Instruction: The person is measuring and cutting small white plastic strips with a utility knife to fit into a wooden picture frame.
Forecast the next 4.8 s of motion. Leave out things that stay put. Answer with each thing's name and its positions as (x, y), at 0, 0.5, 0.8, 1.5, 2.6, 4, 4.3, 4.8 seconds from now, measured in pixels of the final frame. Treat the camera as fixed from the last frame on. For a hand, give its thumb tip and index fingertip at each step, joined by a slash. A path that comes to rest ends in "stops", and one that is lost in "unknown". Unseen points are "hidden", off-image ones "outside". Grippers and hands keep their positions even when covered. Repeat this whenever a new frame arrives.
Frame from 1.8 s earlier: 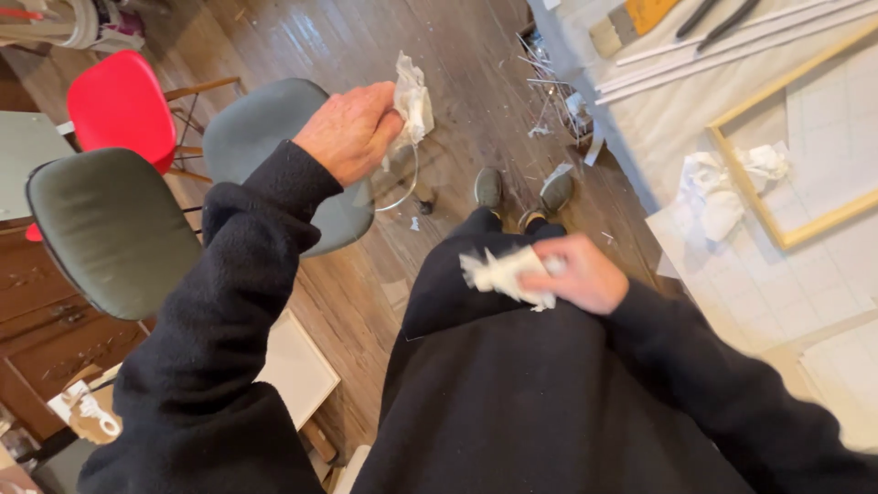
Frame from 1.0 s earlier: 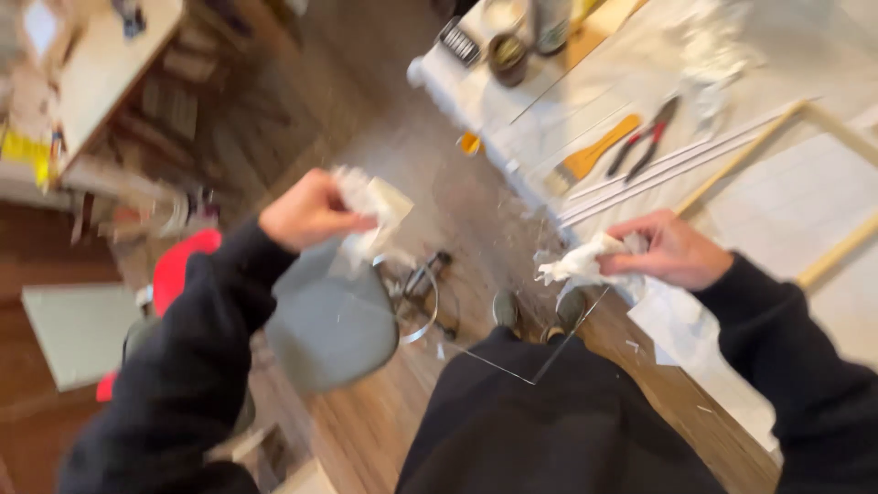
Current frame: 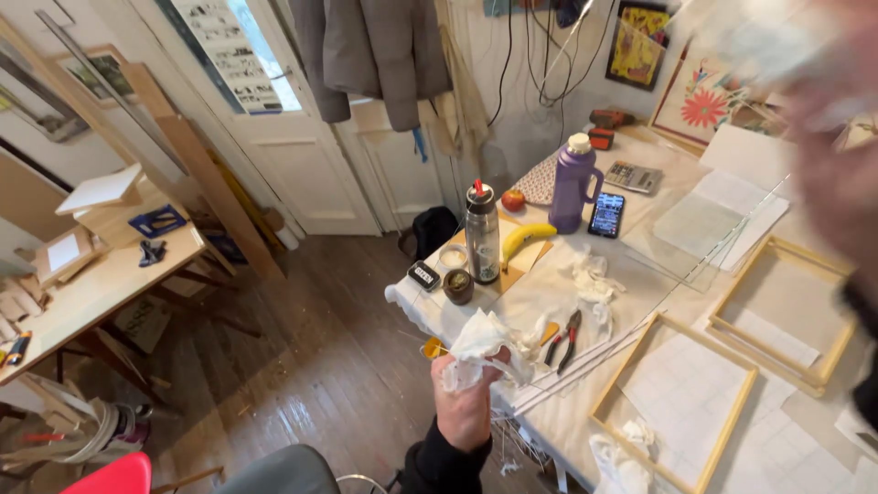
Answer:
clear glass pane: (597, 220) (607, 222) (598, 227) (582, 247) (572, 283) (478, 468) (474, 488) (478, 491)
crumpled white paper towel with a tail: (480, 349) (472, 356) (467, 358) (446, 371) (426, 405) (390, 480) (362, 453) (471, 429)
crumpled white paper towel: (544, 193) (486, 222) (577, 109) (732, 134) (631, 172) (550, 447) (552, 476) (536, 475)
left hand: (495, 364)/(496, 350) (484, 372)/(483, 356) (469, 374)/(464, 353) (440, 383)/(439, 359) (416, 411)/(420, 388) (387, 486)/(395, 480) (356, 460)/(362, 449) (465, 421)/(452, 430)

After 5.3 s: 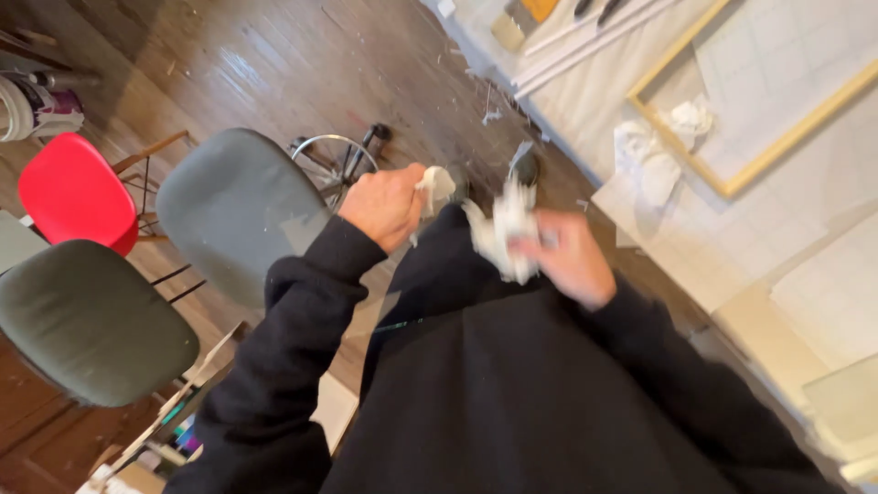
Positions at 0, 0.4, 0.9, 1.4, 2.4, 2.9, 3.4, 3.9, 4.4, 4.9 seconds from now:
clear glass pane: (436, 263) (420, 260) (433, 266) (424, 253) (418, 257) (413, 269) (420, 264) stops
crumpled white paper towel with a tail: (435, 187) (430, 192) (433, 196) (438, 187) (426, 193) (416, 201) (416, 197) (403, 193) (403, 182) (410, 204)
crumpled white paper towel: (505, 231) (507, 265) (494, 195) (513, 267) (511, 275) (533, 151) (498, 229) (498, 240) stops
left hand: (424, 201)/(419, 192) (418, 201)/(413, 189) (424, 210)/(418, 198) (420, 207)/(413, 192) (411, 214)/(405, 199) (406, 212)/(399, 200) (401, 207)/(409, 187) (394, 206)/(392, 172) (377, 191)/(378, 173) (375, 216)/(374, 208)
right hand: (516, 245)/(511, 235) (515, 262)/(511, 249) (508, 223)/(506, 218) (521, 270)/(518, 257) (518, 276)/(519, 269) (542, 158)/(541, 155) (507, 238)/(490, 230) (506, 246)/(500, 238) (511, 249)/(503, 235) (513, 250)/(506, 238)

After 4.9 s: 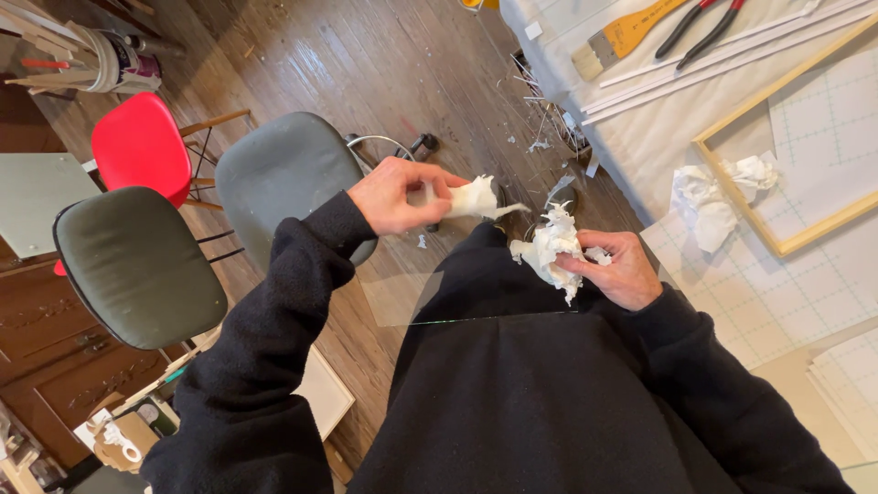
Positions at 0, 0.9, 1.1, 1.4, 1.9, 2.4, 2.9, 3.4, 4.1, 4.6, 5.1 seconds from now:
clear glass pane: (469, 254) (471, 256) (471, 249) (476, 250) (473, 243) (478, 252) (484, 224) outside hidden hidden hidden
crumpled white paper towel with a tail: (471, 199) (456, 217) (457, 210) (464, 209) (465, 203) (473, 217) (452, 197) outside hidden hidden hidden
crumpled white paper towel: (553, 251) (544, 234) (540, 243) (540, 199) (540, 196) (563, 138) (723, 192) outside hidden hidden outside
left hand: (435, 206)/(435, 197) (450, 222)/(451, 209) (453, 220)/(451, 203) (454, 216)/(452, 197) (456, 213)/(454, 193) (461, 220)/(455, 204) (443, 207)/(452, 197) outside unknown
right hand: (560, 262)/(554, 249) (554, 242)/(549, 233) (554, 256)/(551, 247) (549, 227)/(548, 223) (549, 223)/(550, 219) (575, 163)/(575, 156) (763, 210)/(760, 191) outside unknown

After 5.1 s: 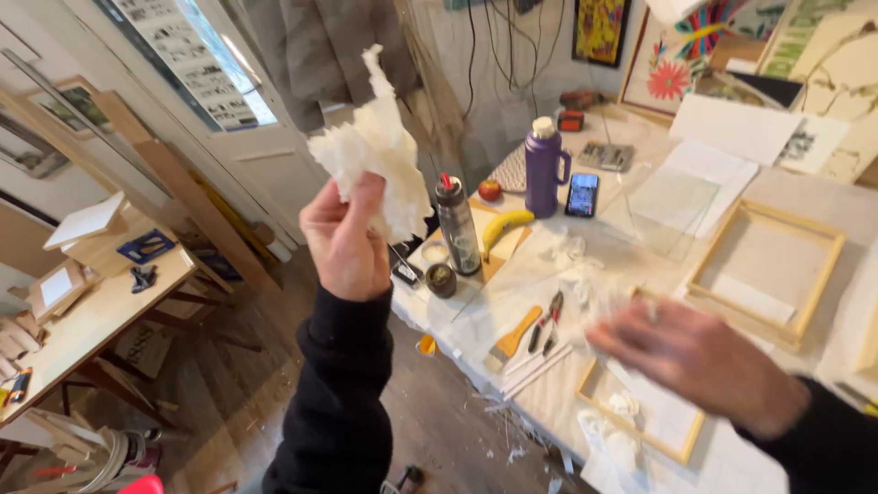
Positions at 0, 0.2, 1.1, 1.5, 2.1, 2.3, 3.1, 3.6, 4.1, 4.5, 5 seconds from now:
clear glass pane: (494, 172) (479, 177) (452, 166) (451, 177) (435, 196) (439, 208) (438, 204) (446, 201) (457, 212) (500, 255) (562, 296)
crumpled white paper towel with a tail: (373, 158) (345, 147) (309, 170) (338, 184) (345, 214) (369, 232) (346, 226) (352, 222) (355, 222) (442, 245) (526, 272)
crumpled white paper towel: (610, 322) (607, 312) (657, 211) (560, 198) (532, 213) (538, 211) (503, 141) (496, 77) (513, 112) (626, 406) outside
left hand: (370, 182)/(374, 163) (335, 164)/(341, 140) (302, 194)/(305, 169) (331, 206)/(335, 183) (335, 234)/(337, 213) (361, 247)/(365, 225) (346, 249)/(348, 227) (352, 247)/(354, 225) (350, 239)/(351, 217) (436, 252)/(441, 238) (522, 275)/(525, 267)
right hand: (638, 349)/(589, 317) (654, 357)/(616, 318) (666, 255)/(646, 225) (601, 209)/(588, 192) (545, 225)/(543, 210) (556, 222)/(552, 205) (525, 167)/(525, 164) (516, 104)/(513, 102) (540, 125)/(547, 117) (651, 444)/(658, 433) (731, 454)/(760, 470)

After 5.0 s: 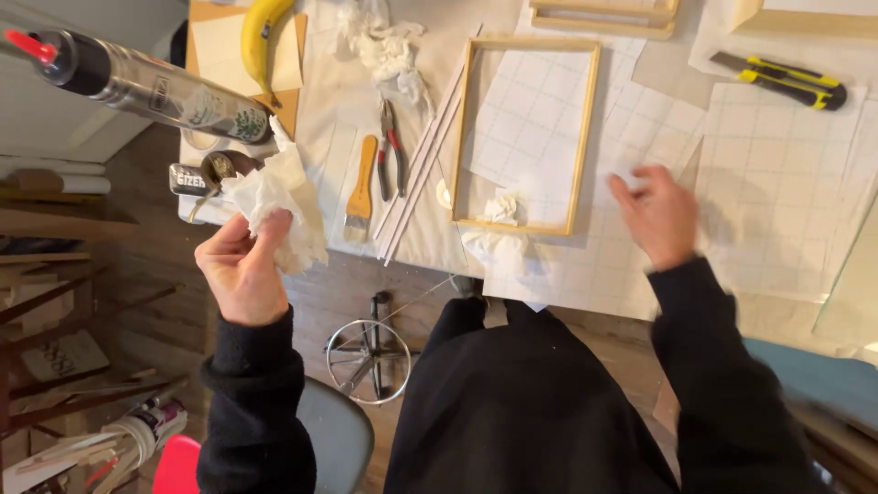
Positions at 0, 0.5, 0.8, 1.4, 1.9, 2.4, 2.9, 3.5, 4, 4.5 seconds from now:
clear glass pane: (350, 192) (364, 174) (497, 136) (571, 127) (572, 139) (584, 141) (622, 144) (679, 149) (681, 176) (675, 169)
light wooden picture frame: (525, 136) (548, 132) (660, 175) (677, 171) (677, 181) (680, 181) (686, 173) (676, 159) (670, 182) (670, 175)
crumpled white paper towel with a tail: (281, 206) (296, 174) (427, 107) (520, 120) (524, 122) (536, 128) (582, 142) (652, 152) (477, 173) (537, 230)
left hand: (280, 215)/(276, 199) (303, 180)/(303, 168) (435, 118)/(438, 112) (524, 120)/(522, 118) (530, 122)/(525, 119) (544, 126)/(537, 125) (589, 140)/(575, 138) (651, 158)/(640, 159) (478, 150)/(492, 163) (542, 215)/(549, 189)
right hand: (611, 186)/(640, 177) (602, 188)/(617, 186) (717, 224)/(737, 220) (719, 218)/(743, 215) (712, 228)/(742, 212) (708, 225)/(742, 205) (693, 218)/(737, 188) (665, 208)/(709, 169) (712, 235)/(725, 213) (710, 234)/(718, 213)

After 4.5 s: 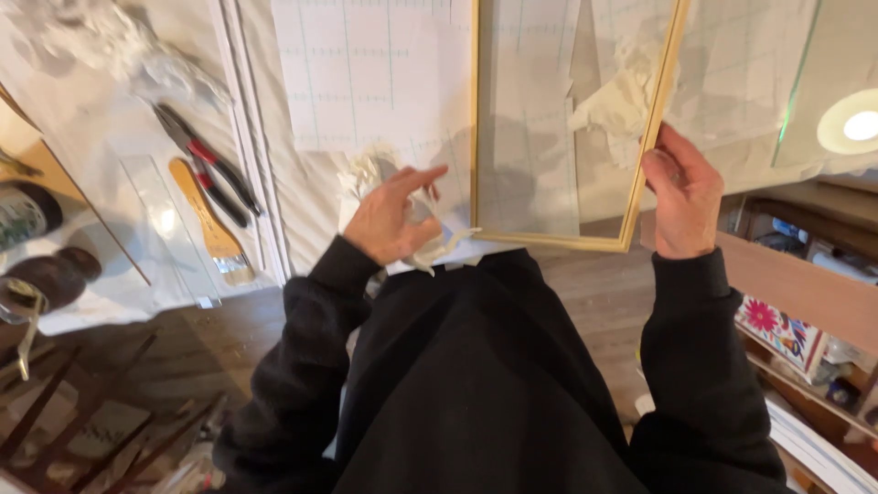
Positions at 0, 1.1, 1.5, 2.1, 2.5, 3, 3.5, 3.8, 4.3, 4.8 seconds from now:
clear glass pane: (569, 110) (474, 132) (470, 134) (528, 163) (429, 174) (417, 144) (442, 156) stops
light wooden picture frame: (572, 110) (476, 132) (471, 134) (528, 163) (428, 174) (419, 143) (442, 157) stops
crumpled white paper towel with a tail: (432, 240) (413, 231) (412, 236) (503, 311) (451, 318) (480, 288) (422, 306) (372, 258) (365, 309) (161, 224)
crumpled white paper towel: (624, 99) (624, 99) (624, 99) (624, 99) (624, 99) (624, 99) (629, 134) (632, 151) (402, 243) (176, 233)
crumpled white paper towel wad: (364, 182) (364, 182) (364, 182) (364, 182) (364, 182) (364, 182) (364, 182) (297, 259) (259, 351) (86, 260)
left hand: (430, 224)/(433, 181) (409, 222)/(391, 160) (408, 226)/(390, 162) (502, 294)/(478, 228) (444, 303)/(421, 245) (469, 269)/(447, 227) (421, 288)/(402, 248) (393, 266)/(360, 236) (339, 295)/(320, 276) (158, 215)/(156, 219)
right hand: (647, 160)/(654, 125) (559, 166)/(562, 132) (556, 161)/(557, 128) (627, 148)/(622, 124) (499, 127)/(485, 110) (448, 68)/(430, 67) (528, 92)/(527, 37) (636, 164)/(648, 118) (446, 261)/(434, 241) (259, 331)/(233, 302)

